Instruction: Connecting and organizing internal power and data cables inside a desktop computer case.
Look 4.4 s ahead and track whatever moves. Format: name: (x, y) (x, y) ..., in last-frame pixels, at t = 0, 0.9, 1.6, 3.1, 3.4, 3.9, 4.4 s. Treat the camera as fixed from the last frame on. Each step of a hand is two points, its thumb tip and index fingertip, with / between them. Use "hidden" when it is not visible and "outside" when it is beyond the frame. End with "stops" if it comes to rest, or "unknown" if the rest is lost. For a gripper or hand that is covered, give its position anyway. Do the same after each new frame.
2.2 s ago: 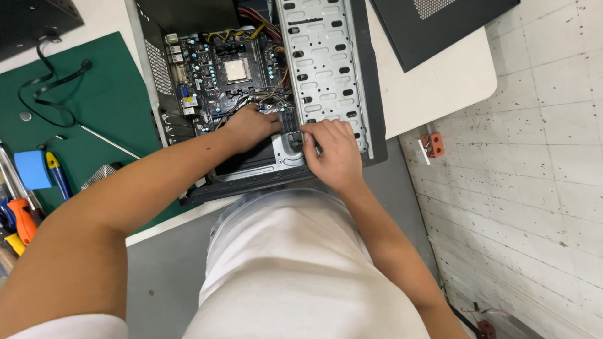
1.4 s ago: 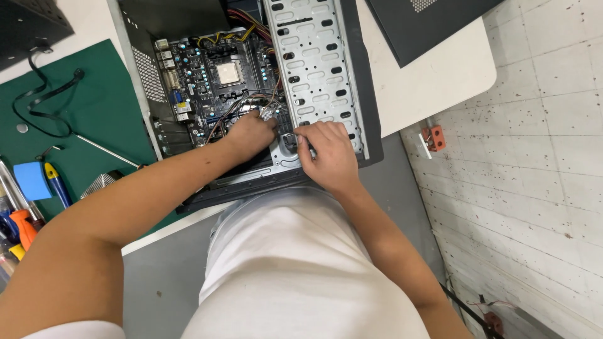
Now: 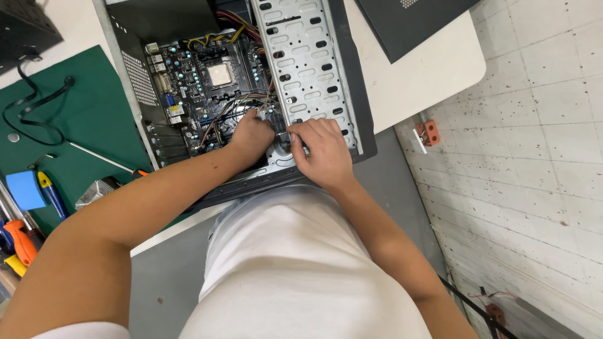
bundle of thin multicolored wires with black connectors: (251, 100) (249, 100) (250, 100) (244, 109) (244, 109) (232, 106) (245, 101)
left hand: (260, 134)/(264, 139) (253, 130)/(257, 131) (251, 130)/(255, 130) (183, 185)/(181, 171) (187, 192)/(195, 192) (182, 190)/(190, 192) (185, 187)/(192, 190)
right hand: (293, 135)/(288, 130) (293, 136)/(287, 131) (293, 136)/(288, 132) (288, 137)/(282, 126) (279, 139)/(279, 114) (230, 126)/(225, 128) (272, 129)/(253, 119)

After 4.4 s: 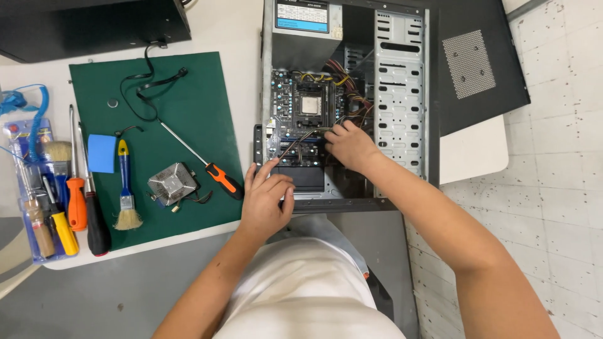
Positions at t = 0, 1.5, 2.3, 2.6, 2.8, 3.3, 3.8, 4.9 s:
left hand: (291, 187)/(292, 192) (291, 186)/(294, 189) (291, 187)/(295, 190) (302, 186)/(298, 170) (308, 155)/(312, 155) (310, 149)/(312, 151) (308, 148)/(309, 153) (312, 143)/(314, 146)
right hand: (345, 160)/(331, 147) (321, 163)/(320, 163) (326, 163)/(326, 160) (325, 163)/(326, 163) (321, 163)/(324, 163) (319, 164)/(320, 165) (319, 164)/(320, 166) (326, 156)/(326, 158)

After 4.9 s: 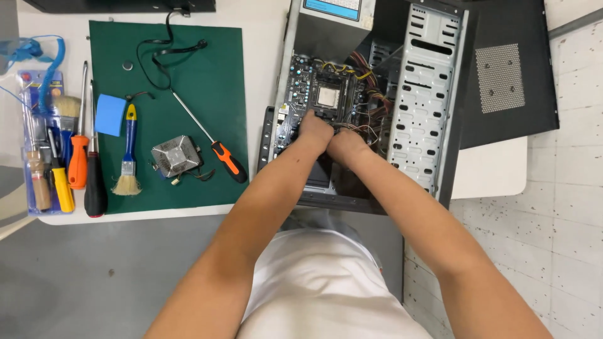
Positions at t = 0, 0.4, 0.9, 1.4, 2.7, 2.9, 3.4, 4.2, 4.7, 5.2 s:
left hand: (320, 134)/(322, 137) (319, 135)/(322, 136) (318, 136)/(321, 135) (317, 136)/(321, 133) (344, 131)/(347, 123) (345, 131)/(348, 122) (347, 134)/(349, 130) (342, 129)/(343, 125) (341, 129)/(341, 121) (337, 128)/(336, 127)
right hand: (333, 149)/(332, 151) (333, 150)/(333, 153) (332, 153)/(332, 156) (333, 154)/(334, 156) (349, 129)/(345, 138) (349, 130)/(346, 140) (344, 138)/(336, 146) (346, 128)/(341, 128) (343, 128)/(338, 128) (344, 126)/(338, 124)

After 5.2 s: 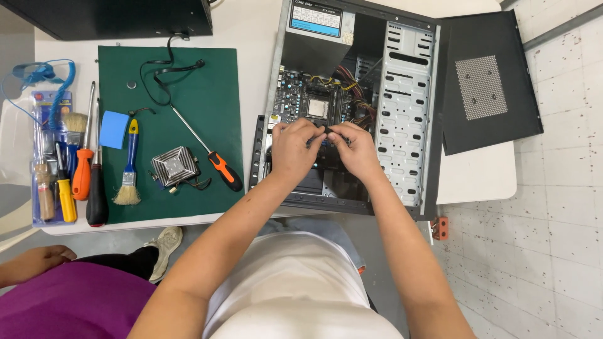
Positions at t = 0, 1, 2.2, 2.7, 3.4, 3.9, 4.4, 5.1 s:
bundle of thin multicolored wires with black connectors: (326, 131) (327, 133) (332, 142) (332, 141) (340, 136) (349, 136) (347, 137) (344, 144)
left hand: (323, 135)/(323, 134) (323, 134)/(322, 131) (329, 145)/(331, 139) (329, 142)/(330, 136) (340, 139)/(340, 128) (348, 138)/(347, 135) (346, 140)/(348, 134) (346, 146)/(346, 142)
right hand: (330, 133)/(324, 132) (330, 136)/(330, 132) (330, 140)/(327, 154) (331, 140)/(325, 148) (341, 137)/(337, 139) (349, 134)/(343, 139) (346, 136)/(342, 141) (343, 144)/(341, 149)

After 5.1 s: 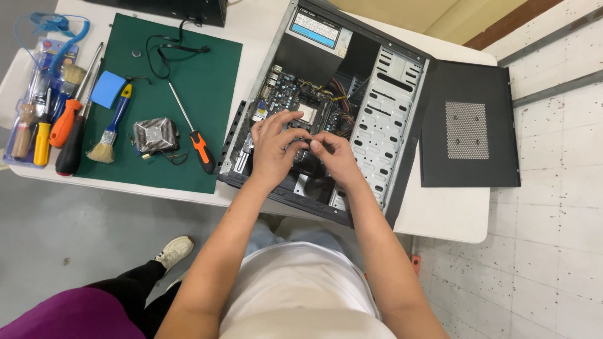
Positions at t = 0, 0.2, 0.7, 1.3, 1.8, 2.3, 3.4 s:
bundle of thin multicolored wires with black connectors: (310, 140) (311, 139) (313, 137) (313, 135) (313, 132) (298, 147) (315, 141)
left hand: (310, 142)/(310, 138) (310, 140)/(310, 136) (313, 139)/(315, 133) (311, 138)/(315, 132) (308, 134)/(313, 126) (265, 122)/(267, 110) (256, 123)/(261, 109)
right hand: (310, 141)/(308, 146) (310, 139)/(307, 143) (310, 137)/(309, 139) (311, 135)/(309, 139) (312, 133)/(310, 133) (301, 148)/(301, 147) (303, 162)/(307, 166)

